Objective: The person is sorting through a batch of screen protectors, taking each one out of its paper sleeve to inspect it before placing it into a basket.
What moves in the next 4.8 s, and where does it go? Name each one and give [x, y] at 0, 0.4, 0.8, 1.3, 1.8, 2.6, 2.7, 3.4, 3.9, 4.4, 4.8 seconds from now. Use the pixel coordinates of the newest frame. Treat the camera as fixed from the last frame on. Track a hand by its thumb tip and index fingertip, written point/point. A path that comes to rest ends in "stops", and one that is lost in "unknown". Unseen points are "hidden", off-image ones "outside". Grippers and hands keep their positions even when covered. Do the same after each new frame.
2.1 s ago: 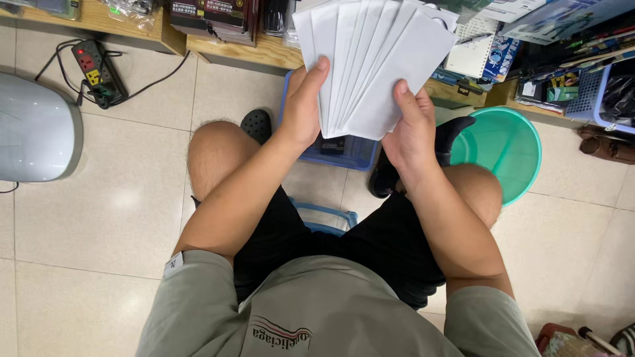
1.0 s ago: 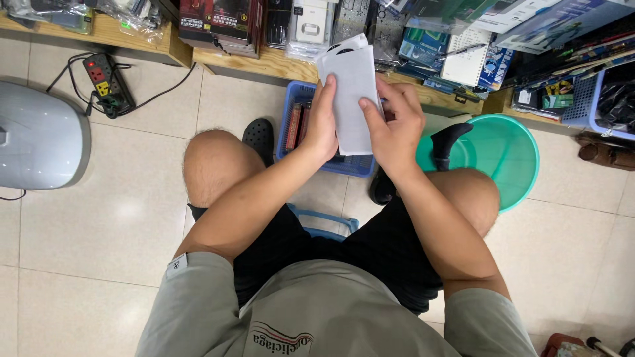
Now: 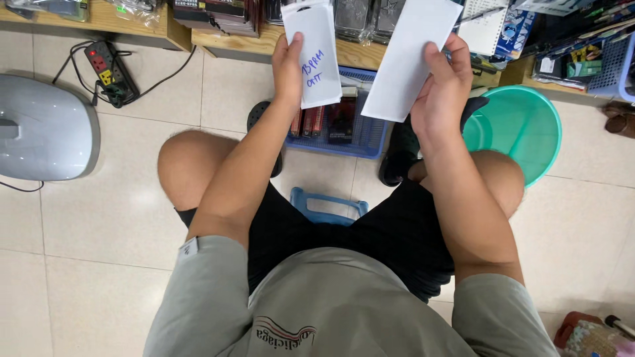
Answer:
stack of white paper sleeves: [315, 55] [309, 107] [311, 98] [308, 103] stops
single white paper sleeve: [410, 58] [415, 71] [421, 67] [435, 71] [445, 66] [422, 46] [416, 48] [414, 79] [408, 78] [391, 109] [389, 120]
black screen protector with eagle logo: hidden hidden hidden hidden hidden hidden hidden [451, 39] [441, 34] [422, 58] [426, 66]
left hand: [298, 36]/[303, 38] [303, 97]/[299, 102] [328, 127]/[309, 99] [338, 130]/[340, 104] [342, 144]/[347, 128] [407, 78]/[410, 64] [403, 79]/[406, 69] [397, 103]/[399, 102] [387, 104]/[388, 104] [370, 77]/[416, 91] [374, 83]/[424, 110]
right hand: [432, 46]/[440, 41] [432, 59]/[446, 45] [440, 55]/[454, 41] [456, 59]/[470, 47] [469, 50]/[480, 39] [443, 41]/[456, 39] [436, 47]/[448, 47] [465, 43]/[464, 36] [459, 40]/[457, 35] [443, 49]/[442, 52] [477, 43]/[444, 30]

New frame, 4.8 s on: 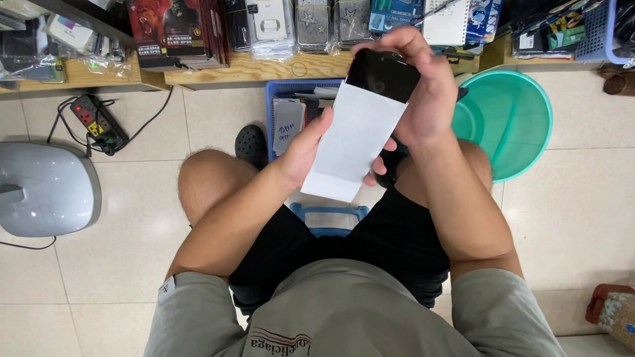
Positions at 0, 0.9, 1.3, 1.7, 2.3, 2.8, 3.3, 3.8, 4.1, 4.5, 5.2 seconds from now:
single white paper sleeve: [352, 142] [362, 178] [355, 171] [338, 161] [332, 148] [319, 130] [301, 121] [274, 110] [261, 108] [275, 112] [292, 123]
black screen protector with eagle logo: [377, 84] [433, 63] [419, 70] [350, 126] [335, 134] [325, 122] [307, 114] [270, 96] [254, 92] [275, 98] [301, 117]
left hand: [328, 109]/[388, 124] [350, 130]/[405, 157] [334, 117]/[400, 140] [312, 105]/[376, 108] [295, 96]/[365, 103] [289, 87]/[356, 97] [271, 79]/[322, 78] [221, 62]/[299, 66] [197, 59]/[272, 49] [224, 68]/[296, 59] [266, 87]/[327, 92]
right hand: [420, 57]/[386, 46] [536, 20]/outside [510, 22]/[414, 0] [401, 73]/[343, 50] [381, 98]/[344, 46] [357, 122]/[336, 58] [339, 138]/[318, 84] [316, 181]/[290, 130] [310, 198]/[280, 152] [330, 175]/[311, 113] [321, 156]/[304, 94]

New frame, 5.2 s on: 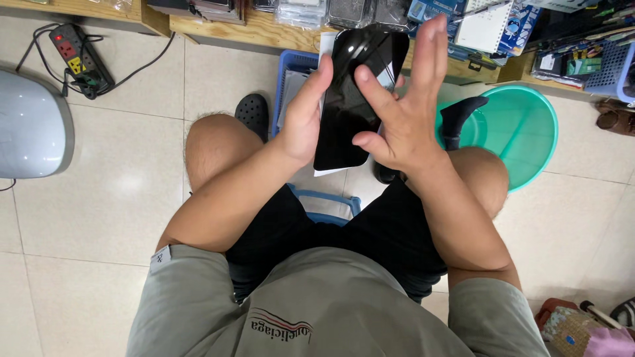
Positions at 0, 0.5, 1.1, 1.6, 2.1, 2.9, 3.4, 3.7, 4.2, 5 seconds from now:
single white paper sleeve: [347, 104] [323, 84] [315, 75] [340, 97] [357, 104] [359, 94] [352, 94] [343, 93] [336, 94] [310, 73]
black screen protector with eagle logo: [359, 99] [322, 70] [320, 62] [362, 102] [378, 115] [368, 102] [366, 105] [356, 100] [350, 101] [314, 62]
left hand: [329, 58]/[394, 77] [274, 21]/[357, 36] [272, 23]/[348, 19] [335, 74]/[395, 69] [364, 104]/[405, 71] [375, 83]/[387, 47] [377, 76]/[375, 52] [352, 49]/[359, 41] [343, 41]/[349, 26] [266, 7]/[341, 25]
right hand: [362, 144]/[361, 74] [333, 175]/[316, 115] [322, 199]/[295, 151] [350, 171]/[340, 114] [395, 135]/[424, 65] [383, 126]/[393, 55] [388, 131]/[377, 56] [377, 143]/[356, 72] [365, 166]/[338, 102] [336, 192]/[316, 141]

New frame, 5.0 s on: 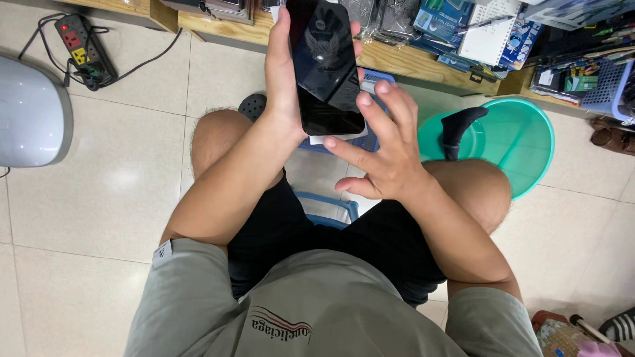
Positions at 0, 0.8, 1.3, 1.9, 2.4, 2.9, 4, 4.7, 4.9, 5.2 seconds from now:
single white paper sleeve: [322, 74] [316, 74] [311, 71] [348, 107] [351, 106] [367, 131] [368, 86] [344, 71] [333, 64] [302, 44]
black screen protector with eagle logo: [326, 64] [313, 56] [318, 59] [345, 99] [364, 122] [369, 122] [375, 90] [470, 75] [480, 77] [488, 84]
left hand: [284, 8]/[355, 29] [267, 7]/[340, 1] [266, 4]/[341, 0] [322, 31]/[395, 68] [351, 57]/[390, 74] [347, 55]/[417, 87] [378, 86]/[384, 31] [324, 58]/[334, 40] [310, 54]/[316, 33] [288, 32]/[292, 11]
right hand: [343, 193]/[326, 141] [350, 180]/[341, 136] [373, 160]/[376, 98] [378, 189]/[366, 131] [425, 155]/[429, 83] [439, 136]/[438, 61] [360, 129]/[421, 39] [512, 88]/[456, 40] [527, 86]/[479, 48] [531, 97]/[483, 55]

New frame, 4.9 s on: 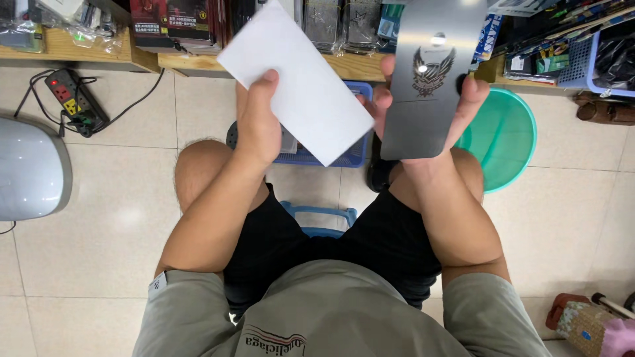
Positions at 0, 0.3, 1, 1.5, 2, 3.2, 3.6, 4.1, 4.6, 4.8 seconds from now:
single white paper sleeve: [296, 82] [262, 69] [299, 81] [305, 84] [314, 87] [314, 88] [309, 84] [292, 72] [292, 72] [305, 74]
black screen protector with eagle logo: [429, 75] [435, 81] [425, 90] [420, 77] [411, 81] [370, 83] [361, 88] [344, 101] [345, 113] [356, 119]
left hand: [271, 77]/[276, 57] [246, 60]/[248, 41] [287, 69]/[283, 56] [296, 72]/[290, 55] [307, 78]/[300, 54] [293, 72]/[280, 37] [288, 71]/[275, 36] [272, 55]/[271, 35] [276, 52]/[280, 38] [292, 55]/[298, 40]
right hand: [474, 77]/[421, 50] [477, 87]/[423, 56] [468, 97]/[403, 64] [463, 75]/[411, 35] [439, 89]/[403, 34] [397, 94]/[424, 38] [384, 109]/[425, 36] [353, 143]/[431, 50] [343, 155]/[441, 112] [346, 160]/[449, 120]

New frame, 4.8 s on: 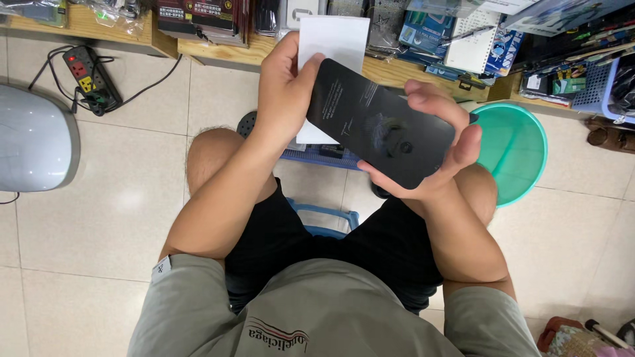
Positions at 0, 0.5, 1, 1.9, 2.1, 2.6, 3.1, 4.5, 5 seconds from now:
single white paper sleeve: [329, 74] [336, 78] [338, 90] [340, 94] [341, 94] [343, 95] [343, 97] [345, 118] [359, 164]
black screen protector with eagle logo: [380, 123] [379, 120] [393, 106] [466, 119] [464, 118] [462, 111] [445, 128] [402, 99] [399, 103]
left hand: [319, 54]/[327, 40] [326, 53]/[336, 42] [327, 64]/[331, 47] [334, 72]/[334, 59] [336, 71]/[336, 59] [337, 72]/[338, 62] [338, 74]/[338, 67] [347, 101]/[364, 72] [381, 127]/[366, 135]
right hand: [364, 163]/[478, 132] [368, 163]/[467, 120] [415, 153]/[502, 46] [491, 82]/[430, 54] [490, 84]/[434, 54] [491, 81]/[433, 55] [492, 89]/[435, 50] [375, 94]/[438, 40] [384, 87]/[423, 46]

